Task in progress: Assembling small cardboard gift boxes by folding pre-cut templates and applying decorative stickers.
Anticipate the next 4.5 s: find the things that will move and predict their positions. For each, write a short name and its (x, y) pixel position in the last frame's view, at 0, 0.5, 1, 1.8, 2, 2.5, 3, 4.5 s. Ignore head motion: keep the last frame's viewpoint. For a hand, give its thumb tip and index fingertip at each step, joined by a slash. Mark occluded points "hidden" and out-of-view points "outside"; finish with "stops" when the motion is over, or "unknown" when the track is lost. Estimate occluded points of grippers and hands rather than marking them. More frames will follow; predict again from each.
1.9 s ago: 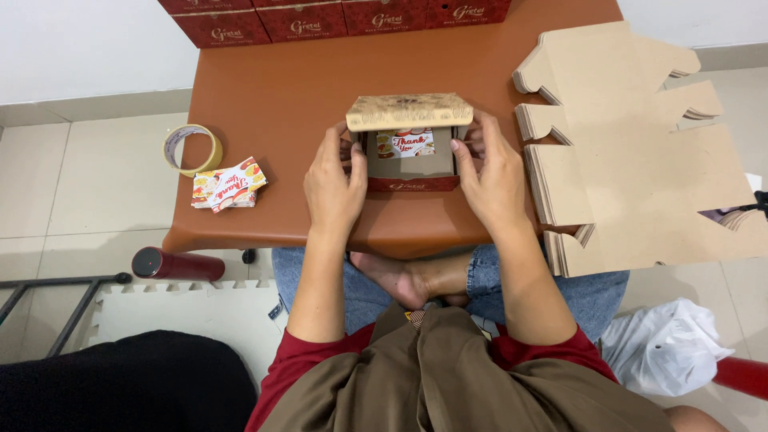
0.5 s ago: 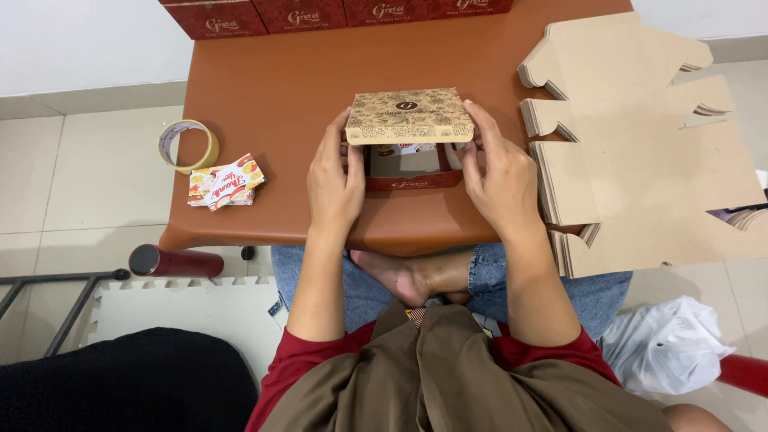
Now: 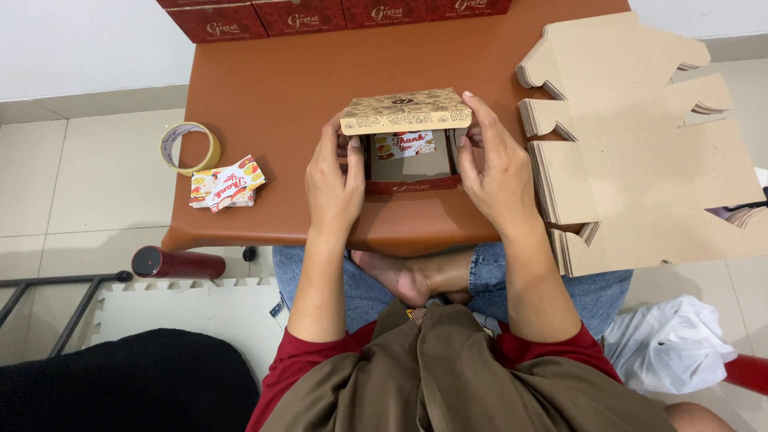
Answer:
left hand: (354, 140)/(350, 113) (355, 145)/(348, 116) (435, 185)/(412, 165) (443, 160)/(428, 131) (443, 160)/(432, 146) (458, 160)/(439, 140) (458, 152)/(437, 140) (397, 217)/(416, 202)
right hand: (467, 140)/(466, 95) (471, 146)/(467, 99) (471, 145)/(465, 98) (481, 140)/(485, 82) (479, 144)/(481, 88) (471, 145)/(464, 99) (465, 146)/(456, 99) (466, 182)/(446, 139)

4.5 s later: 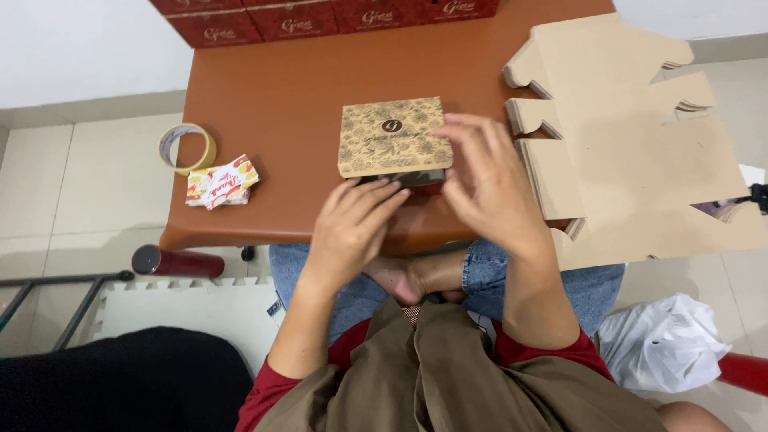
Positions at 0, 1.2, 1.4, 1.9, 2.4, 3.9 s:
red gift box with patterned tan lid: (395, 146) (373, 144) (376, 144) (387, 142) (380, 145) (402, 142)
left hand: (388, 210)/(406, 195) (404, 197)/(329, 102) (403, 202)/(329, 104) (403, 203)/(337, 108) (406, 196)/(339, 114) (408, 208)/(348, 113)
right hand: (455, 175)/(433, 133) (389, 149)/(369, 154) (400, 135)/(382, 147) (414, 127)/(391, 127) (407, 140)/(382, 145) (424, 156)/(404, 159)

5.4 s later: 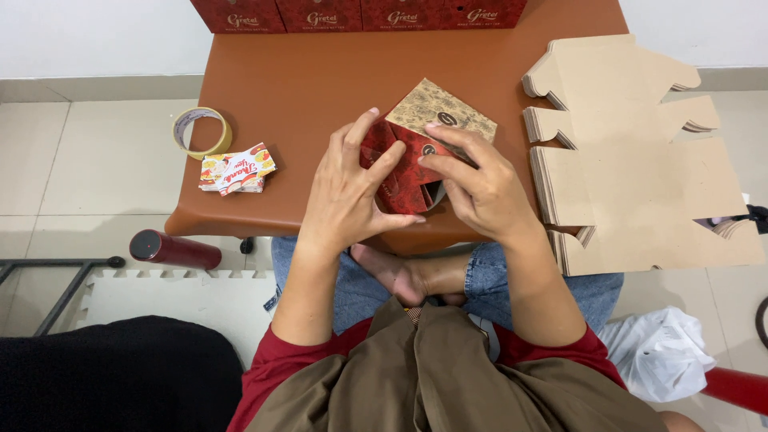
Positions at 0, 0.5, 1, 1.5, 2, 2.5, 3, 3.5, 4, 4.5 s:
red gift box with patterned tan lid: (426, 142) (434, 139) (423, 139) (426, 136) (426, 138) (430, 137) (433, 135) (431, 131) (403, 120) (405, 122)
left hand: (418, 220)/(405, 147) (421, 212)/(385, 133) (390, 165)/(342, 112) (404, 213)/(353, 124) (411, 212)/(352, 126) (424, 208)/(357, 126) (428, 208)/(358, 122) (424, 204)/(356, 122) (370, 169)/(352, 118) (374, 160)/(369, 137)
right hand: (445, 161)/(421, 158) (433, 169)/(401, 156) (468, 142)/(480, 89) (361, 188)/(397, 175) (379, 177)/(401, 180) (402, 167)/(412, 175) (410, 165)/(419, 179) (400, 174)/(414, 180) (480, 135)/(452, 88) (455, 148)/(448, 126)

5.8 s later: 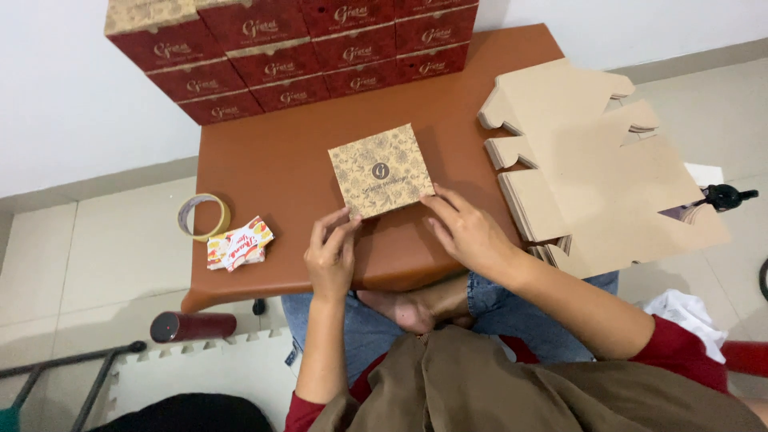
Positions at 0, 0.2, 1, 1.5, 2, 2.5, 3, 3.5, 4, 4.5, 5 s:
red gift box with patterned tan lid: (382, 172) (392, 164) (537, 29) (516, 18) (523, 25) hidden hidden hidden hidden hidden hidden
flat pre-cut cardboard box template: (588, 162) (588, 162) (588, 162) (588, 162) (588, 162) (588, 162) (588, 162) (603, 184) (604, 183) (615, 171) (528, 179)
left hand: (351, 223)/(361, 219) (355, 218)/(363, 215) (502, 58)/(504, 50) (482, 71)/(485, 47) (531, 148)/(534, 130) (557, 235)/(571, 212) (564, 280)/(567, 245) (553, 278)/(565, 240) (566, 278)/(568, 238) (565, 276)/(568, 203) (439, 288)/(391, 243)
right hand: (435, 222)/(422, 202) (444, 218)/(433, 200) (571, 61)/(568, 47) (544, 58)/(540, 34) (565, 126)/(560, 91) (577, 256)/(583, 220) (553, 292)/(570, 247) (573, 286)/(582, 247) (568, 301)/(584, 249) (633, 257)/(634, 240) (521, 270)/(503, 254)

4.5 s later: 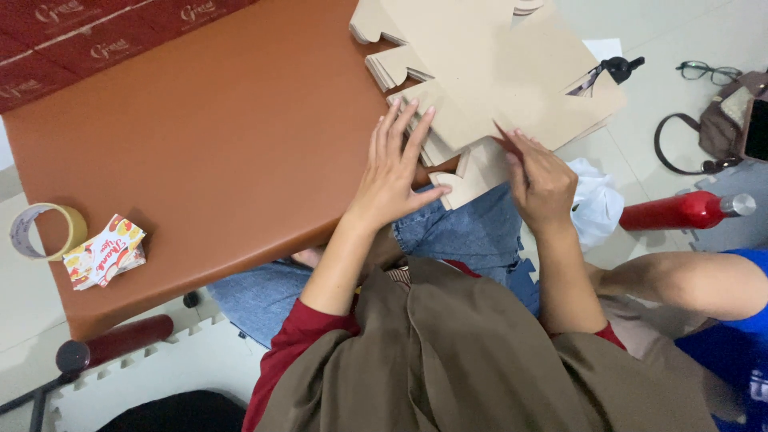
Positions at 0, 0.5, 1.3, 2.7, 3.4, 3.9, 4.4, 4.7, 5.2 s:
flat pre-cut cardboard box template: (492, 60) (382, 92) (278, 152) (287, 151) (273, 169) (270, 165) (268, 168) (261, 168) (253, 153)
left hand: (452, 192)/(433, 110) (314, 243)/(226, 212) (231, 249)/(211, 230) (255, 279)/(230, 233) (196, 238)/(161, 222) (181, 241)/(184, 223) (240, 270)/(187, 229) (185, 226)/(173, 219) (238, 198)/(223, 170)
right hand: (511, 154)/(512, 135) (369, 206)/(351, 192) (333, 210)/(311, 183) (365, 225)/(330, 200) (330, 198)/(329, 150) (257, 271)/(239, 229) (280, 174)/(264, 147) (306, 192)/(293, 162) (304, 217)/(306, 158)

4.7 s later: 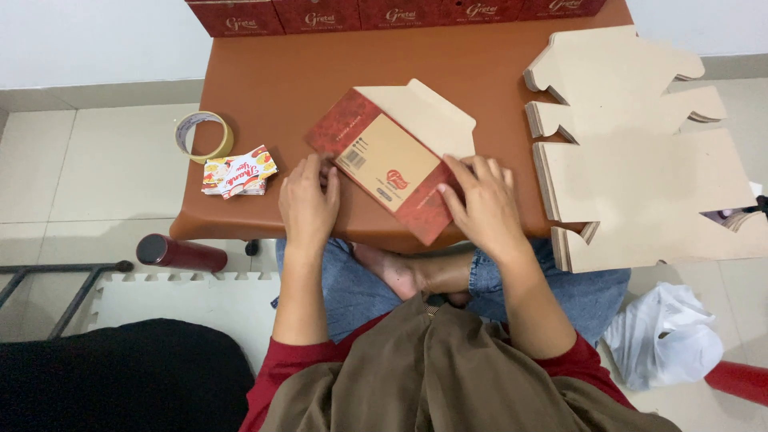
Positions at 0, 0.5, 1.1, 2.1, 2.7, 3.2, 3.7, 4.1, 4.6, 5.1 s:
flat pre-cut cardboard box template: (396, 158) (398, 140) (400, 142) (421, 141) (383, 144) (384, 147) (414, 141) (401, 98) (405, 113) (405, 110)
left hand: (336, 174)/(331, 164) (389, 170)/(387, 144) (396, 173)/(392, 142) (338, 189)/(328, 168) (364, 191)/(350, 160) (363, 192)/(347, 160) (397, 216)/(397, 169) (362, 170)/(362, 145) (349, 208)/(365, 198) (400, 225)/(407, 201)
right hand: (444, 190)/(444, 161) (437, 207)/(464, 161) (422, 129)/(448, 99) (512, 159)/(516, 129) (406, 162)/(426, 128) (366, 154)/(397, 86) (467, 82)/(449, 66) (436, 87)/(438, 60) (485, 205)/(465, 195) (454, 219)/(435, 199)

